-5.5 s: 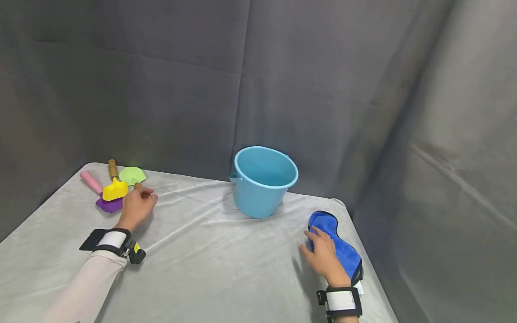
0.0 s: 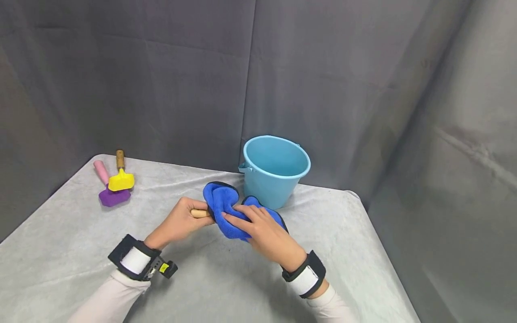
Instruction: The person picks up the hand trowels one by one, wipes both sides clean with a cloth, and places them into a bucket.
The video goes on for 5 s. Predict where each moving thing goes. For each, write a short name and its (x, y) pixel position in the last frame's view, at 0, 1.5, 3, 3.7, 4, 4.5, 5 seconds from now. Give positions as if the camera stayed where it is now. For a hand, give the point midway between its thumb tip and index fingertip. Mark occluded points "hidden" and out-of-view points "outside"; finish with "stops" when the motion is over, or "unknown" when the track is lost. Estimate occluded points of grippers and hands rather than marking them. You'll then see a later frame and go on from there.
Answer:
light green trowel with wooden handle: (207, 214) (227, 207) (217, 210) (229, 210) stops
blue cloth with black trim: (236, 214) (269, 186) (243, 211) (253, 211) (266, 214) (276, 212) (256, 210)
left hand: (220, 217) (213, 204) (223, 209) stops
right hand: (237, 223) (276, 190) (241, 220) (250, 216) (261, 212) (270, 196) (250, 204)

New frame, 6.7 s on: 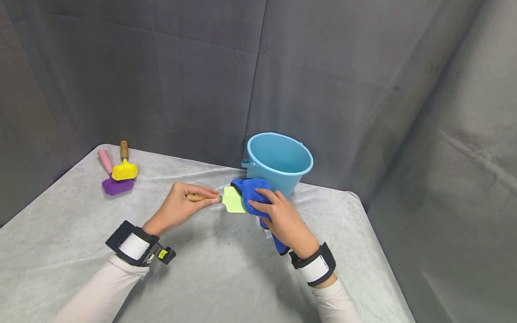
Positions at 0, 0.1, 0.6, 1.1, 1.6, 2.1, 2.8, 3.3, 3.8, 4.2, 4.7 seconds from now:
light green trowel with wooden handle: (229, 199) (229, 198) (224, 190) (227, 193) (235, 203) (238, 208) (235, 208) (233, 205) (230, 200) (225, 195) (225, 194)
blue cloth with black trim: (260, 203) (262, 202) (278, 206) (275, 200) (260, 208) (255, 226) (254, 224) (259, 221) (263, 220) (267, 220) (277, 218)
left hand: (221, 199) (221, 198) (214, 191) (217, 194) (227, 202) (234, 209) (231, 208) (227, 204) (222, 200) (217, 195) (216, 194)
right hand: (256, 209) (258, 208) (271, 200) (273, 189) (258, 189) (246, 202) (244, 217) (249, 216) (253, 213) (258, 211) (267, 205)

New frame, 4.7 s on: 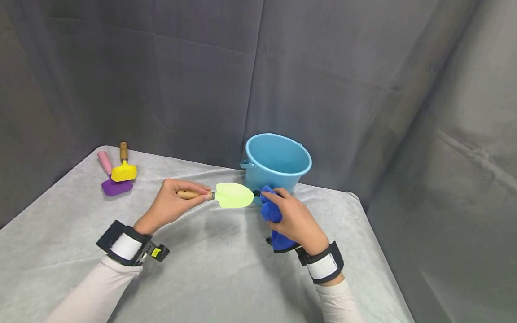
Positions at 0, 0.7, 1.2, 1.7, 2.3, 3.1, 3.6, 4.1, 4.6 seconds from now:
light green trowel with wooden handle: (222, 195) (229, 204) (231, 209) (231, 209) (231, 205) (228, 200) (229, 198) (233, 204) (233, 208)
blue cloth with black trim: (275, 218) (267, 198) (251, 209) (249, 219) (258, 222) (266, 218) (277, 212) (274, 193) (259, 197)
left hand: (214, 195) (221, 204) (227, 208) (227, 209) (224, 206) (219, 200) (220, 199) (224, 204) (225, 208)
right hand: (265, 205) (263, 187) (245, 199) (240, 207) (248, 209) (257, 205) (268, 198) (277, 179) (259, 191)

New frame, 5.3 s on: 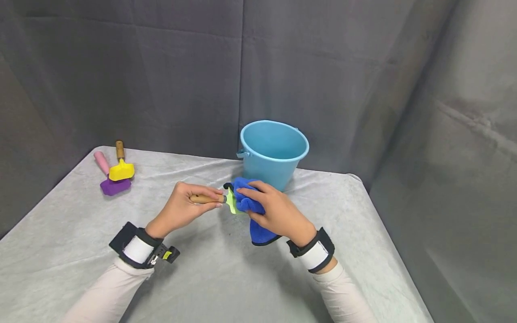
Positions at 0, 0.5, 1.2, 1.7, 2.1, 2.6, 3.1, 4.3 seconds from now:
light green trowel with wooden handle: (230, 200) (227, 195) (218, 188) (212, 178) (219, 179) (228, 184) stops
blue cloth with black trim: (254, 209) (258, 208) (267, 208) (260, 200) (248, 206) (243, 212) (247, 211) (259, 203)
left hand: (224, 201) (220, 198) (209, 190) (201, 182) (207, 184) (217, 186) stops
right hand: (245, 201) (249, 199) (258, 196) (259, 179) (254, 181) (251, 186) (249, 189) (262, 181)

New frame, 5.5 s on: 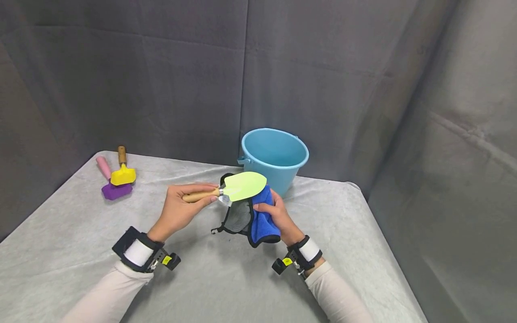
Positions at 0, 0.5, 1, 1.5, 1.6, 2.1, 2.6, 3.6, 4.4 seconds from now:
light green trowel with wooden handle: (230, 189) (234, 194) (234, 193) (231, 192) (231, 190) (228, 188) (221, 183) (234, 194) (236, 196)
blue cloth with black trim: (254, 214) (245, 223) (248, 220) (253, 215) (255, 214) (265, 202) (272, 193) (249, 224) (253, 222)
right hand: (256, 195) (249, 200) (252, 198) (254, 192) (256, 190) (269, 182) (279, 181) (250, 199) (255, 197)

